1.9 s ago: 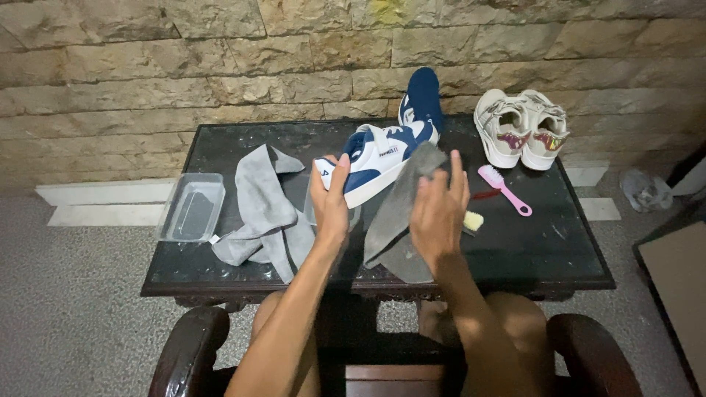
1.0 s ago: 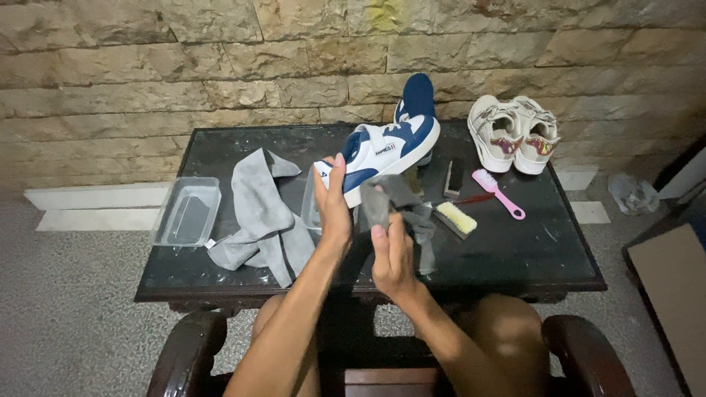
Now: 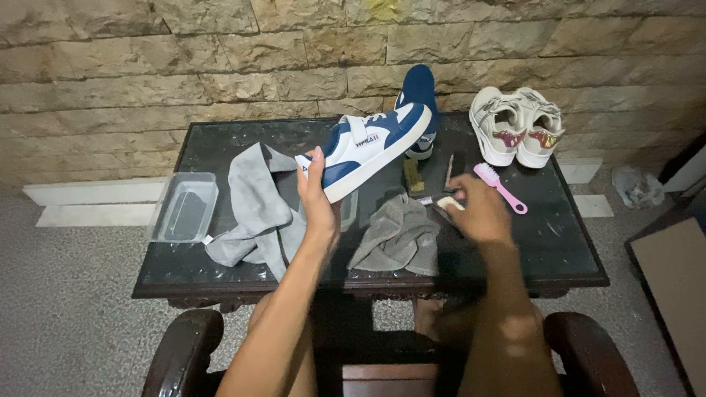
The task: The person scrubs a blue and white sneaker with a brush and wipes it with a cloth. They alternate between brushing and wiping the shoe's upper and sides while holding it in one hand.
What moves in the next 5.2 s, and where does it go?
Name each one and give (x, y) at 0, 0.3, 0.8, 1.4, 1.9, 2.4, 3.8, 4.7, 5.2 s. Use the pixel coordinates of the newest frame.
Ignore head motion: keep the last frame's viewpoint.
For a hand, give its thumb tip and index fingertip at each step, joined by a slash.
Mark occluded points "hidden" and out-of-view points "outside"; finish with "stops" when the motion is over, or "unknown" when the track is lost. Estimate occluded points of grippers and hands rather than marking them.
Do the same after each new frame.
blue and white sneaker: (364, 148) (366, 147) (338, 140) (316, 137) (307, 138) (315, 137) (347, 144) (359, 149) (377, 164)
wooden brush with pale yellow bristles: (451, 208) (451, 211) (429, 171) (363, 167) (323, 189) (317, 200) (356, 200) (409, 196) (426, 174)
left hand: (317, 151)/(321, 155) (316, 151)/(322, 155) (290, 147)/(299, 153) (270, 151)/(279, 153) (260, 149)/(270, 153) (268, 151)/(278, 154) (300, 152)/(305, 156) (312, 149)/(318, 153) (353, 159)/(348, 164)
right hand: (447, 206)/(450, 185) (448, 236)/(462, 198) (437, 173)/(446, 161) (376, 174)/(383, 155) (347, 207)/(338, 190) (345, 210)/(336, 208) (372, 215)/(364, 212) (422, 207)/(420, 191) (438, 184)/(430, 153)

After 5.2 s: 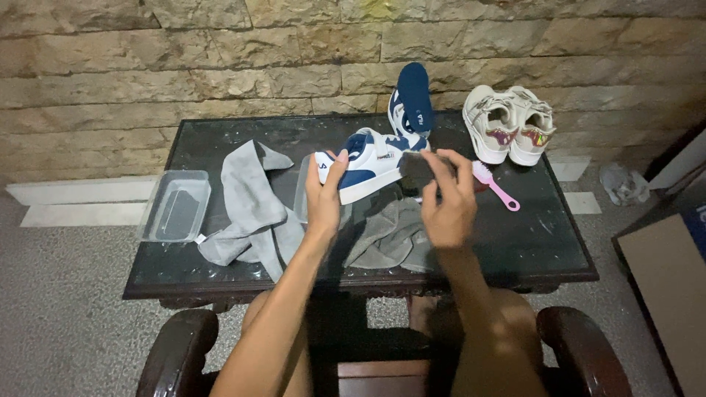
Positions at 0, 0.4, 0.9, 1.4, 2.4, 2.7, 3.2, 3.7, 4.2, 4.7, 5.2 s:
blue and white sneaker: (372, 161) (379, 161) (381, 156) (384, 152) (376, 153) (379, 151) (380, 148) (384, 159) (389, 153) (379, 158) (380, 154)
wooden brush with pale yellow bristles: (422, 171) (410, 184) (414, 181) (392, 197) (411, 176) (393, 192) (388, 190) (430, 172) (394, 194) (439, 168) (393, 191)
left hand: (348, 156)/(343, 162) (356, 157)/(353, 162) (361, 158)/(353, 166) (370, 159)/(360, 168) (348, 156)/(343, 166) (356, 155)/(348, 162) (354, 154)/(350, 159) (353, 158)/(351, 160) (356, 155)/(355, 162) (348, 158)/(343, 161) (346, 153)/(342, 159)
right hand: (433, 181)/(425, 151) (387, 194)/(396, 173) (390, 189)/(402, 170) (367, 204)/(379, 182) (384, 186)/(398, 165) (364, 199)/(374, 178) (363, 189)/(372, 170) (406, 170)/(417, 154) (361, 205)/(367, 187) (409, 164)/(425, 147) (357, 204)/(363, 188)

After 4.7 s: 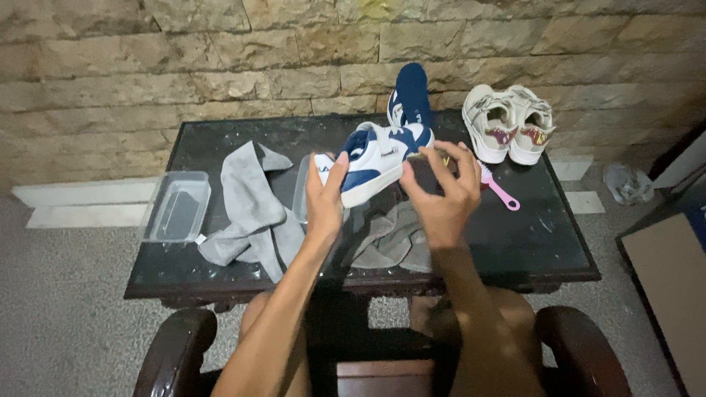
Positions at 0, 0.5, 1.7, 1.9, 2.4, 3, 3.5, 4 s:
blue and white sneaker: (375, 158) (377, 154) (383, 156) (381, 159) (379, 151) (379, 154) (378, 153) (389, 160)
wooden brush with pale yellow bristles: (435, 168) (389, 191) (430, 169) (417, 184) (382, 195) (384, 201) (410, 182) (385, 202)
left hand: (344, 159)/(339, 162) (342, 153)/(339, 159) (354, 154)/(351, 162) (350, 159)/(351, 166) (343, 152)/(345, 158) (345, 155)/(348, 165) (337, 158)/(341, 163) (356, 158)/(357, 164)
right hand: (405, 164)/(420, 147) (354, 204)/(359, 188) (403, 167)/(413, 152) (393, 182)/(402, 166) (353, 204)/(360, 189) (351, 212)/(357, 196) (380, 189)/(390, 172) (350, 215)/(359, 200)

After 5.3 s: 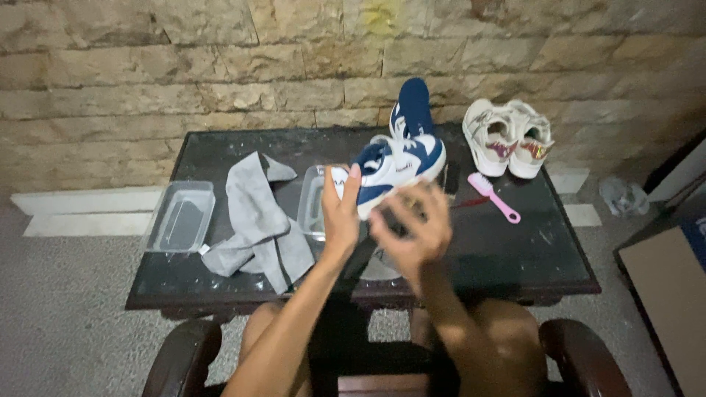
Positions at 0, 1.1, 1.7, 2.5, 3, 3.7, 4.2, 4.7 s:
blue and white sneaker: (389, 168) (391, 172) (395, 173) (380, 172) (381, 176) (381, 180) (379, 175) (379, 171)
wooden brush with pale yellow bristles: (406, 206) (412, 205) (392, 211) (432, 185) (457, 175) (458, 182) (455, 177) (411, 202)
left hand: (356, 168)/(356, 178) (360, 173)/(360, 181) (360, 173)/(364, 180) (344, 168)/(345, 177) (337, 165)/(339, 174) stops
right hand: (372, 214)/(381, 199) (382, 212)/(392, 195) (356, 224)/(365, 206) (402, 186)/(411, 173) (433, 172)/(443, 160) (435, 175)/(444, 163) (425, 172)/(437, 159) (378, 211)/(388, 196)

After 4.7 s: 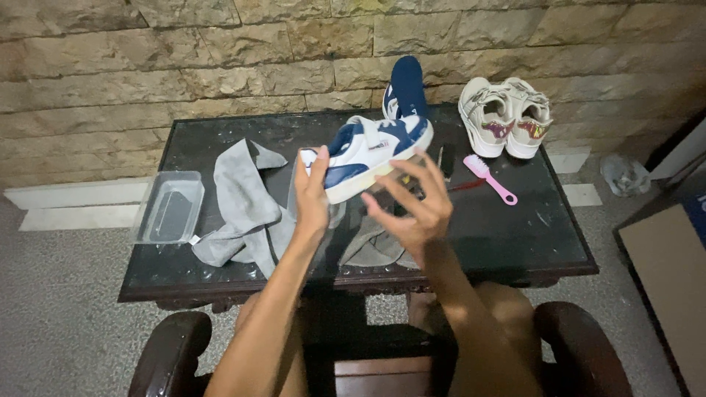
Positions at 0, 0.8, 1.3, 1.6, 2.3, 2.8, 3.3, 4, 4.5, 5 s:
dark gray cloth: (378, 243) (378, 243) (378, 243) (378, 243) (378, 243) (378, 243) (378, 243) (375, 219) (423, 177) hidden
wooden brush with pale yellow bristles: (399, 185) (375, 195) (369, 199) (377, 196) (372, 200) (413, 178) (441, 194) (452, 208) stops
left hand: (323, 151)/(327, 159) (346, 157)/(350, 162) (337, 156)/(345, 159) (340, 155)/(340, 154) (343, 150)/(347, 160) (330, 152)/(333, 161) (314, 149)/(324, 157) (311, 149)/(321, 150) (304, 152)/(318, 160) (321, 162)/(333, 172)
right hand: (366, 196)/(375, 179) (361, 199)/(367, 182) (348, 203)/(356, 187) (357, 189)/(365, 177) (346, 202)/(355, 186) (395, 175)/(405, 163) (465, 177)/(455, 188) (399, 193)/(409, 199) (483, 163)/(487, 150) (444, 171)/(445, 168)

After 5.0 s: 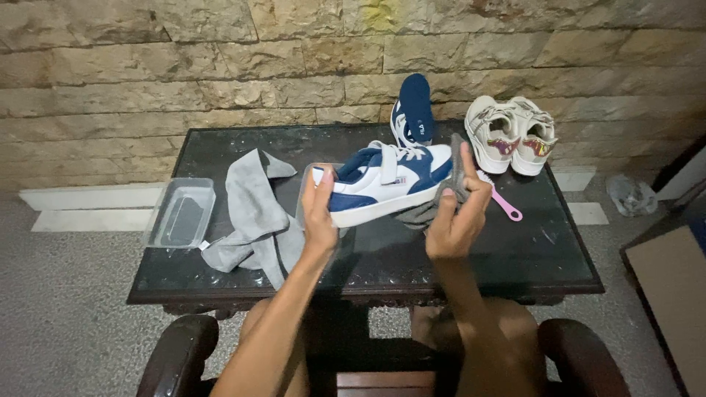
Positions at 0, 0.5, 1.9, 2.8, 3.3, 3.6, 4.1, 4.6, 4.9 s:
blue and white sneaker: (382, 180) (381, 162) (362, 147) (378, 155) (383, 170) (373, 163) (357, 159) (364, 160) (364, 161)
dark gray cloth: hidden (408, 210) (383, 213) (414, 207) (444, 209) (420, 223) (378, 248) (391, 246) (405, 244)
left hand: (332, 176)/(343, 186) (333, 169)/(331, 164) (318, 158)/(324, 162) (332, 165)/(315, 165) (330, 167)/(319, 164) (318, 171)/(327, 174) (301, 162)/(314, 169) (305, 166)/(318, 173) (307, 169)/(318, 171)
right hand: (450, 189)/(451, 186) (392, 213)/(394, 215) (424, 215)/(420, 206) (408, 186)/(414, 188) (499, 172)/(492, 168) (414, 199)/(421, 200) (365, 221)/(380, 214) (404, 202)/(405, 202) (415, 193)/(419, 192)

